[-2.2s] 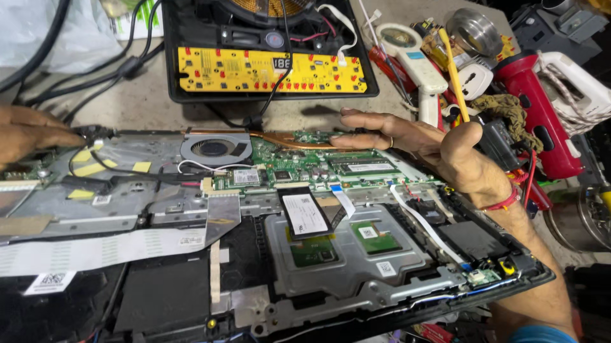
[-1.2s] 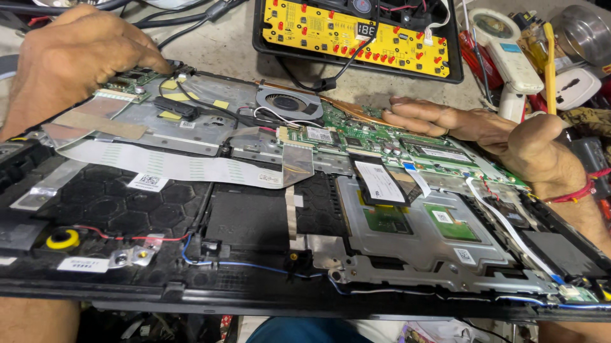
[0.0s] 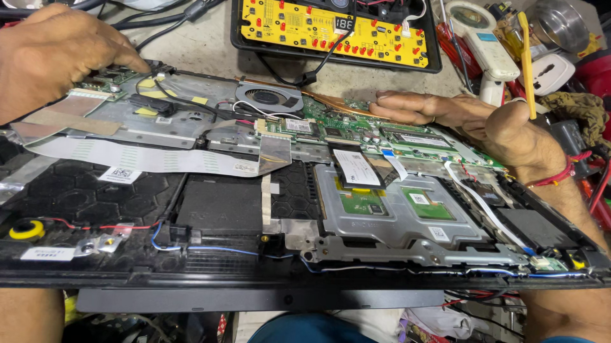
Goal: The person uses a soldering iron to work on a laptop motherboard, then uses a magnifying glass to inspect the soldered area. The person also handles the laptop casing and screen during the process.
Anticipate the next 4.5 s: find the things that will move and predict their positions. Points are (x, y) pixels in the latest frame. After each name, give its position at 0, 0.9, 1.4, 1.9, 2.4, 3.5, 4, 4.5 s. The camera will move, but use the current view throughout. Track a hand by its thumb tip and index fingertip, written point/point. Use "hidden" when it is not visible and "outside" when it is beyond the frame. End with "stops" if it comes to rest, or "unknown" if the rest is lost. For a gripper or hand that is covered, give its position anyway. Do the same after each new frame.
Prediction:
open laptop with exposed motherboard: (279, 176) (267, 186) (271, 188) (269, 183) (273, 182) (295, 181) (286, 179) (287, 183)
left hand: (122, 112)/(141, 65) (120, 93)/(142, 70) (137, 103)/(142, 67) (143, 111)/(138, 76) (123, 140)/(109, 103) (299, 300)/(307, 239) (292, 318)/(303, 242) (309, 319)/(309, 252)
right hand: (508, 115)/(399, 111) (494, 153)/(394, 130) (497, 147)/(397, 126) (505, 143)/(386, 115) (507, 153)/(390, 114) (520, 147)/(392, 116) (512, 155)/(388, 117) (494, 144)/(382, 112)

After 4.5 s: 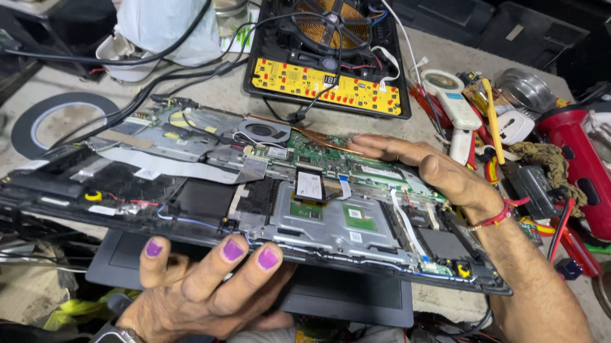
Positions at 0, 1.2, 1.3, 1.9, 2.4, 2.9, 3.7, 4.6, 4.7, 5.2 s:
left hand: (277, 319)/(282, 255) (281, 307)/(295, 260) (282, 305)/(295, 260) (288, 308)/(291, 261) (286, 320)/(289, 263) stops
right hand: (432, 165)/(358, 141) (424, 161)/(357, 137) (424, 162)/(358, 138) (426, 174)/(360, 142) stops

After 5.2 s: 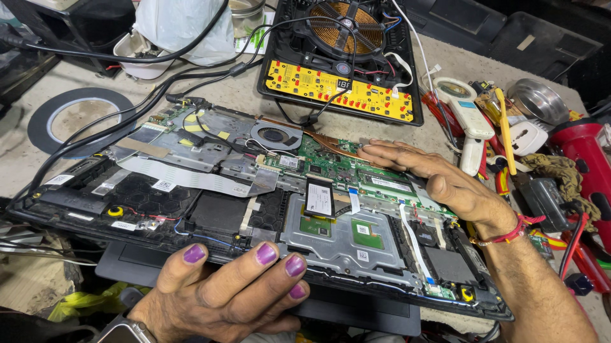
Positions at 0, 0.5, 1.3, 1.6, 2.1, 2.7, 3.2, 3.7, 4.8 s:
left hand: (291, 322)/(301, 270) (295, 322)/(305, 271) (293, 319)/(299, 275) (293, 321)/(302, 273) (291, 321)/(299, 274) (300, 315)/(301, 274) (295, 317)/(300, 275) (297, 310)/(298, 285) (293, 319)/(297, 275)

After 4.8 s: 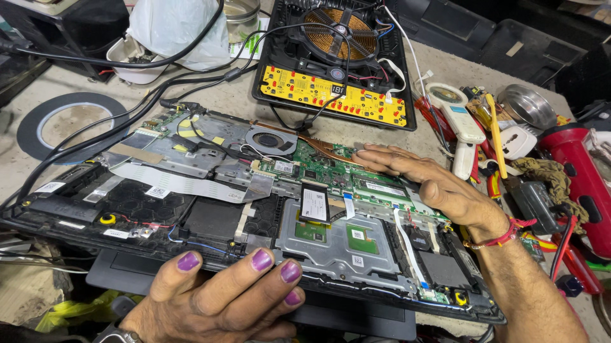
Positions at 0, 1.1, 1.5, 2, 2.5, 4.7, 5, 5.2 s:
open laptop with exposed motherboard: (270, 204) (270, 203) (270, 202) (268, 204) (270, 205) (294, 213) (279, 250) (284, 246)
left hand: (291, 323)/(295, 279) (298, 314)/(296, 286) (300, 317)/(297, 286) (298, 310)/(295, 290) (297, 315)/(294, 286) (27, 250)/(41, 261) (39, 243)/(51, 246) (49, 248)/(60, 246)

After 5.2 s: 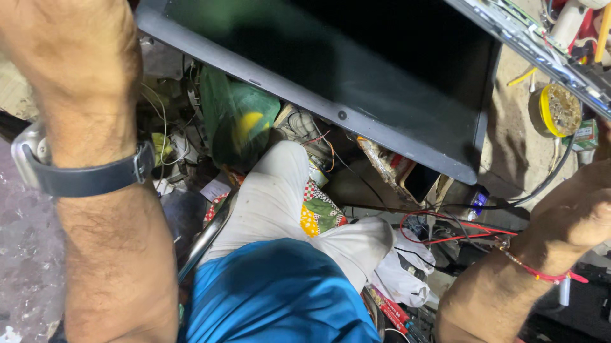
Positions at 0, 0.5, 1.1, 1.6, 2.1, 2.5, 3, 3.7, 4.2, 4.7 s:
open laptop with exposed motherboard: (358, 57) (362, 40) (386, 11) outside stops
left hand: outside/(86, 1) (97, 19)/outside (161, 1)/outside outside outside outside outside outside outside (460, 47)/(437, 37)
right hand: (609, 206)/outside (555, 196)/(563, 136) (511, 191)/(521, 162) (519, 195)/(539, 164) (587, 55)/(575, 47) (562, 53)/(556, 42) (552, 67)/(547, 56) (582, 51)/(574, 32) (517, 73)/(528, 63) (495, 86)/(510, 84)

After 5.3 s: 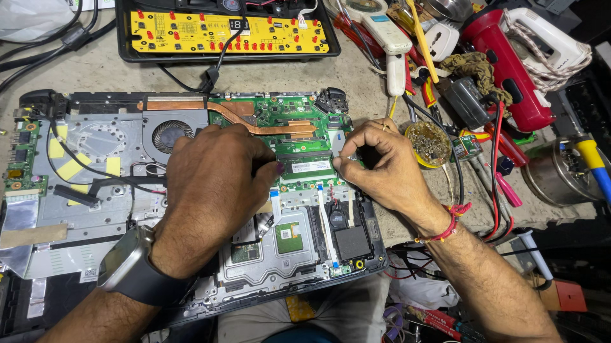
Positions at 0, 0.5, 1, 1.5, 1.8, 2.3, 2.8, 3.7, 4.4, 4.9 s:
green RAM module: (308, 167) (308, 167) (307, 164) (308, 162) (308, 162) (308, 153) (306, 151) (306, 153) (311, 148) (312, 146)
left hand: (277, 173)/(268, 166) (276, 180)/(273, 161) (265, 192)/(269, 178) (277, 191)/(266, 182) (276, 187)/(264, 176) (268, 174)/(269, 163) (268, 162)/(265, 155) (280, 155)/(272, 147) (266, 170)/(279, 143) (268, 157)/(278, 139)
right hand: (337, 166)/(347, 159) (340, 169)/(347, 157) (336, 178)/(339, 160) (333, 172)/(337, 163) (333, 173)/(336, 167) (333, 161)/(336, 153) (333, 156)/(335, 148) (336, 147)/(339, 142) (342, 144)/(339, 137) (341, 143)/(336, 133)

